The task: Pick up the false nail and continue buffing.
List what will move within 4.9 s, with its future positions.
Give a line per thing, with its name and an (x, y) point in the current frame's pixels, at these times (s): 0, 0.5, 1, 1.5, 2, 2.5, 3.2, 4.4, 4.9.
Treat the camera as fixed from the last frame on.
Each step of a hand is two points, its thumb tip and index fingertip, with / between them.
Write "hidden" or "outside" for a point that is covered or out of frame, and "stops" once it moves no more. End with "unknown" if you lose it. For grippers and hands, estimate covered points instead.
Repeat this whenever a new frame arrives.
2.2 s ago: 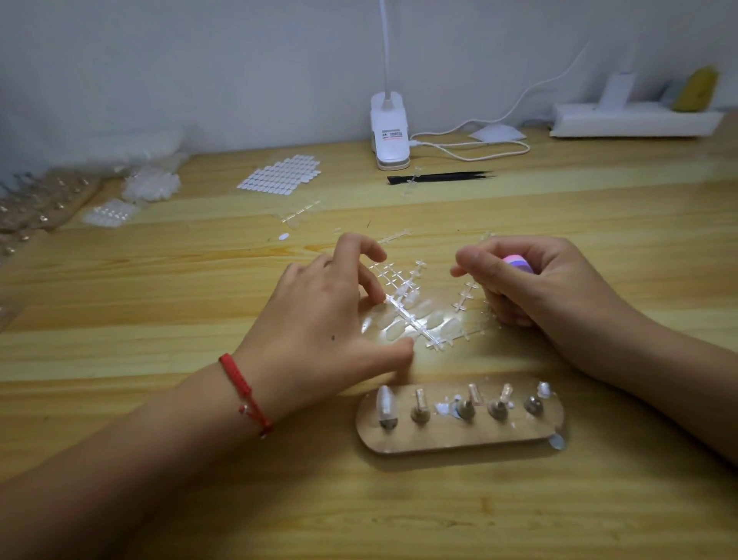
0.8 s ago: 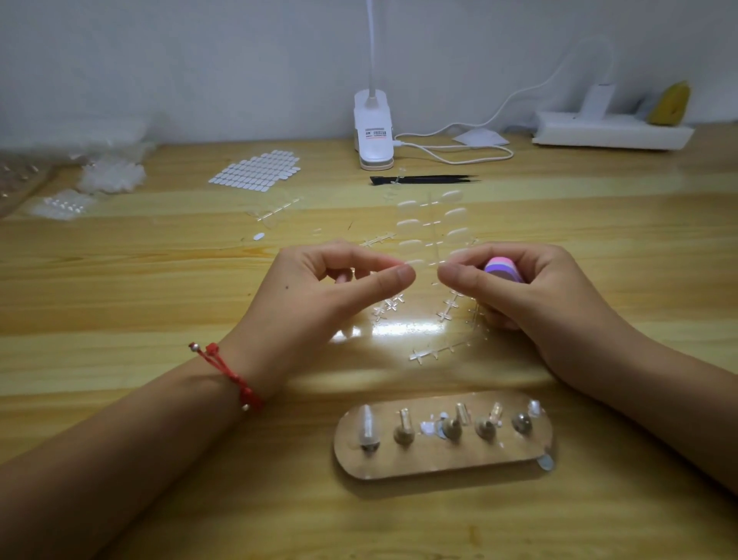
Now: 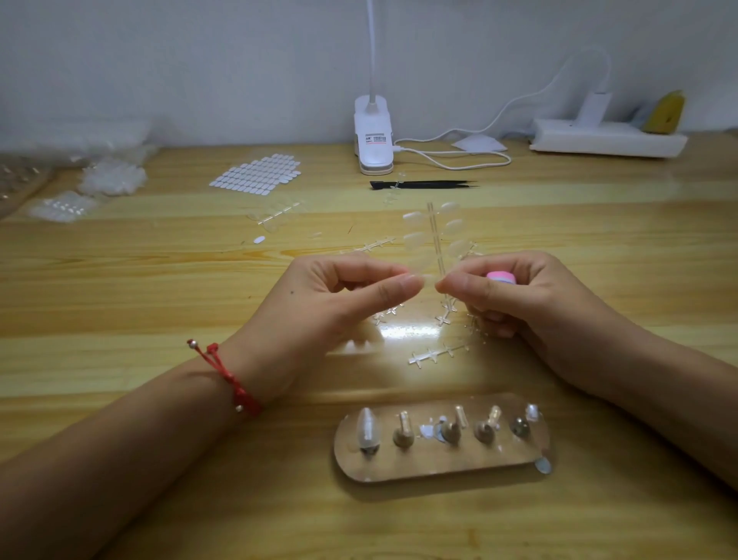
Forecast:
purple and pink nail buffer: (500, 279) (499, 286) (501, 285) (469, 267) (436, 274) (437, 276) (432, 286) (431, 300) (427, 288)
clear sprue of false nails: (436, 241) (432, 251) (422, 255) (401, 320) stops
clear false nail: (419, 278) (421, 289) (424, 293) (397, 254) (416, 286) (420, 291) (416, 290) (420, 290) (404, 285)
left hand: (424, 286)/(425, 284) (433, 293)/(436, 288) (444, 307)/(424, 307) (398, 258)/(401, 270) (418, 280)/(414, 299) (416, 285)/(415, 304) (414, 288)/(409, 305) (424, 286)/(422, 304) (407, 281)/(403, 302)
right hand: (436, 294)/(429, 299) (440, 301)/(431, 311) (431, 290)/(427, 290) (474, 257)/(424, 243) (451, 276)/(417, 250) (452, 274)/(417, 253) (448, 283)/(414, 256) (449, 296)/(421, 272) (441, 293)/(428, 272)

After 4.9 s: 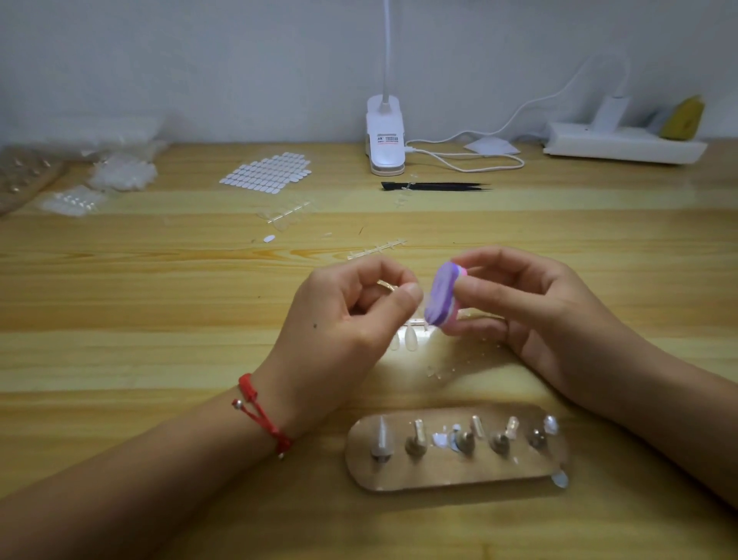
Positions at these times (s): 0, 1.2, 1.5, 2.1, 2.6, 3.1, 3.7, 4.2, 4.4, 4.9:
purple and pink nail buffer: (444, 293) (438, 310) (430, 317) (436, 312) (439, 313) (438, 312) (465, 268) (435, 301) (450, 278) (428, 318)
clear false nail: (420, 289) (423, 281) (425, 279) (420, 270) (427, 285) (426, 279) (426, 280) (422, 278) (424, 281) (413, 267)
left hand: (423, 285)/(418, 307) (419, 273)/(423, 286) (423, 274)/(427, 290) (421, 267)/(422, 278) (425, 281)/(428, 297) (423, 277)/(425, 294) (424, 275)/(427, 288) (421, 272)/(427, 289) (422, 276)/(424, 291) (413, 264)/(414, 282)
right hand: (458, 299)/(445, 276) (447, 315)/(429, 277) (443, 325)/(428, 294) (455, 308)/(423, 271) (447, 310)/(432, 275) (447, 310)/(435, 277) (491, 261)/(477, 236) (439, 329)/(427, 272) (467, 304)/(453, 254) (434, 336)/(427, 286)

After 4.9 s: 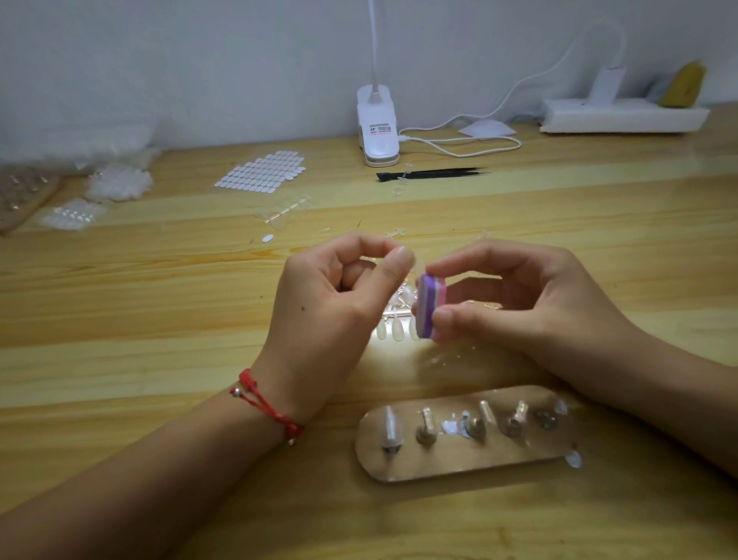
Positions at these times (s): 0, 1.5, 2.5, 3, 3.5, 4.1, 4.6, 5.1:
purple and pink nail buffer: (430, 306) (449, 267) (437, 285) (451, 267) (452, 266) (492, 278) (518, 280) hidden
clear false nail: (412, 255) (418, 257) (422, 263) (422, 263) (423, 262) (424, 253) (442, 263) (454, 268)
left hand: (412, 253)/(414, 270) (418, 255)/(421, 269) (427, 261)/(426, 275) (428, 258)/(424, 274) (426, 259)/(426, 273) (425, 252)/(425, 266) (447, 267)/(437, 285) (471, 274)/(455, 245)
right hand: (437, 323)/(427, 273) (477, 281)/(473, 245) (442, 316)/(444, 271) (462, 288)/(467, 252) (464, 287)/(466, 253) (488, 260)/(457, 261) (454, 274)/(444, 281) (466, 255)/(454, 296)

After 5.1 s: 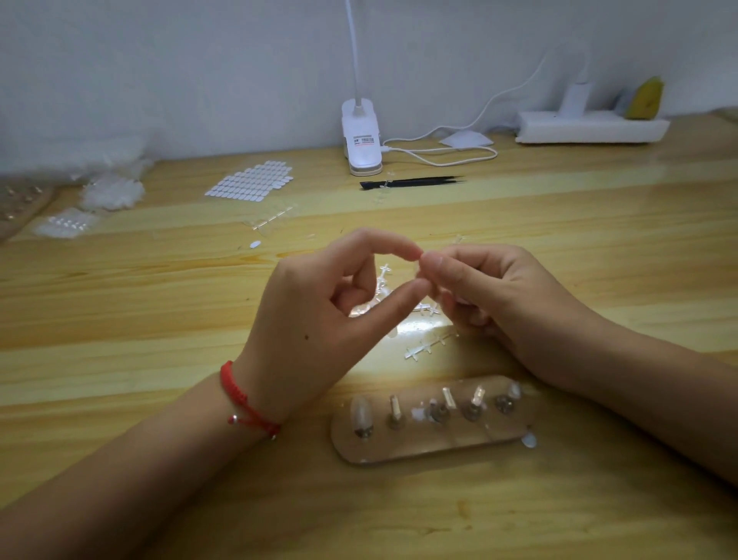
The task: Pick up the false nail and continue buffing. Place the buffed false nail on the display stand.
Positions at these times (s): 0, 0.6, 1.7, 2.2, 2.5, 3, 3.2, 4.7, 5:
purple and pink nail buffer: hidden hidden (486, 278) (520, 249) (506, 249) (481, 249) (469, 267) (467, 305) (473, 284)
clear sprue of false nails: (420, 312) (420, 312) (420, 312) (420, 312) (420, 312) (387, 288) (403, 272) (416, 265) (411, 274)
clear false nail: (422, 269) (400, 309) (397, 405) stops
left hand: (431, 274)/(419, 247) (417, 328)/(404, 295) (413, 436)/(395, 410) (377, 332)/(373, 304) (405, 337)/(380, 273) (392, 306)/(381, 251) (408, 284)/(376, 220) (406, 302)/(362, 254) (410, 289)/(353, 267)
right hand: (425, 256)/(417, 294) (403, 288)/(399, 307) (438, 248)/(440, 256) (486, 203)/(491, 212) (476, 211)/(478, 219) (434, 257)/(425, 237) (418, 282)/(411, 270) (409, 304)/(435, 304) (412, 299)/(417, 296)

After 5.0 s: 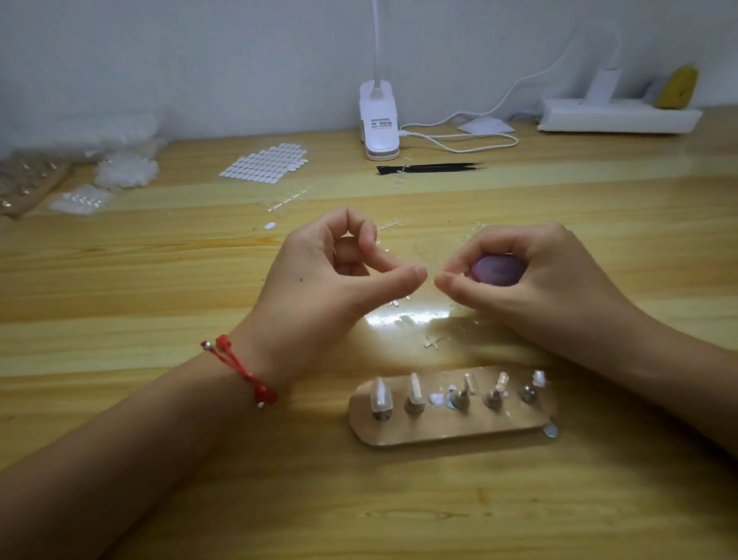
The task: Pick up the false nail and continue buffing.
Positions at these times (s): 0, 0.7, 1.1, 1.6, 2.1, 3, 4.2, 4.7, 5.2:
purple and pink nail buffer: (498, 270) (437, 258) (431, 268) (434, 263) (457, 273) (438, 253) (431, 274) (436, 276) (439, 277)
clear sprue of false nails: (436, 256) (409, 317) stops
clear false nail: (424, 274) (407, 254) (421, 273) (424, 276) (429, 262) (418, 248) (416, 263) (420, 269) (410, 256)
left hand: (434, 272)/(375, 247) (405, 257)/(379, 247) (419, 270)/(377, 261) (416, 270)/(376, 263) (431, 268)/(399, 254) (415, 250)/(415, 256) (420, 263)/(420, 278) (418, 261)/(421, 275) (405, 251)/(408, 266)
right hand: (433, 284)/(438, 281) (453, 267)/(424, 224) (449, 273)/(418, 236) (451, 273)/(420, 236) (444, 263)/(412, 262) (455, 260)/(422, 226) (446, 271)/(409, 242) (447, 266)/(411, 247) (443, 266)/(407, 251)

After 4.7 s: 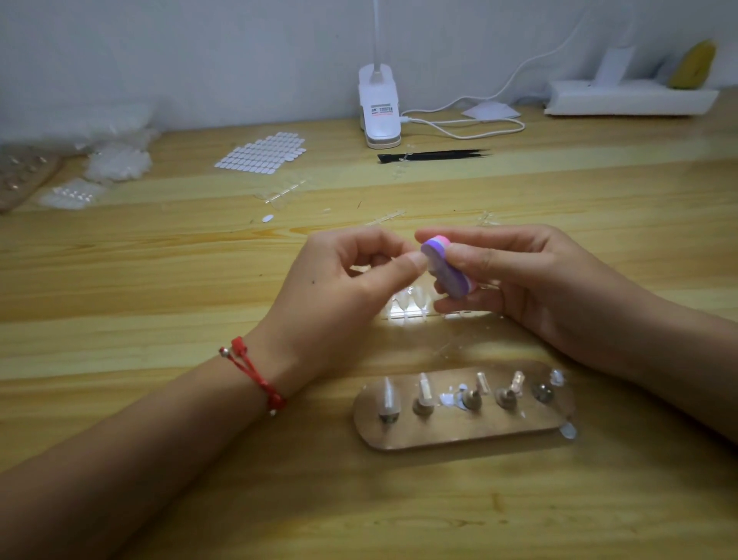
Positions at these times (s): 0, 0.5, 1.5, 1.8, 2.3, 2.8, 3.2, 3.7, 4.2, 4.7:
purple and pink nail buffer: (445, 268) (448, 270) (449, 264) (439, 262) (441, 255) (445, 249) (447, 246) (439, 259) (444, 250) (439, 266)
clear false nail: (427, 261) (416, 248) (449, 275) (416, 240) (431, 255) (441, 274) (432, 253) (420, 261) (426, 271) (417, 257)
left hand: (425, 253)/(428, 268) (411, 242)/(414, 259) (446, 269)/(446, 284) (418, 242)/(415, 253) (432, 256)/(430, 271) (440, 268)/(437, 282) (429, 254)/(424, 269) (425, 255)/(413, 272) (428, 266)/(420, 281) (419, 256)/(411, 273)
right hand: (457, 258)/(417, 237) (452, 258)/(414, 242) (456, 249)/(415, 241) (456, 246)/(416, 234) (461, 240)/(428, 232) (464, 235)/(432, 227) (468, 233)/(436, 225) (459, 246)/(424, 231) (464, 238)/(431, 225) (455, 252)/(416, 235)

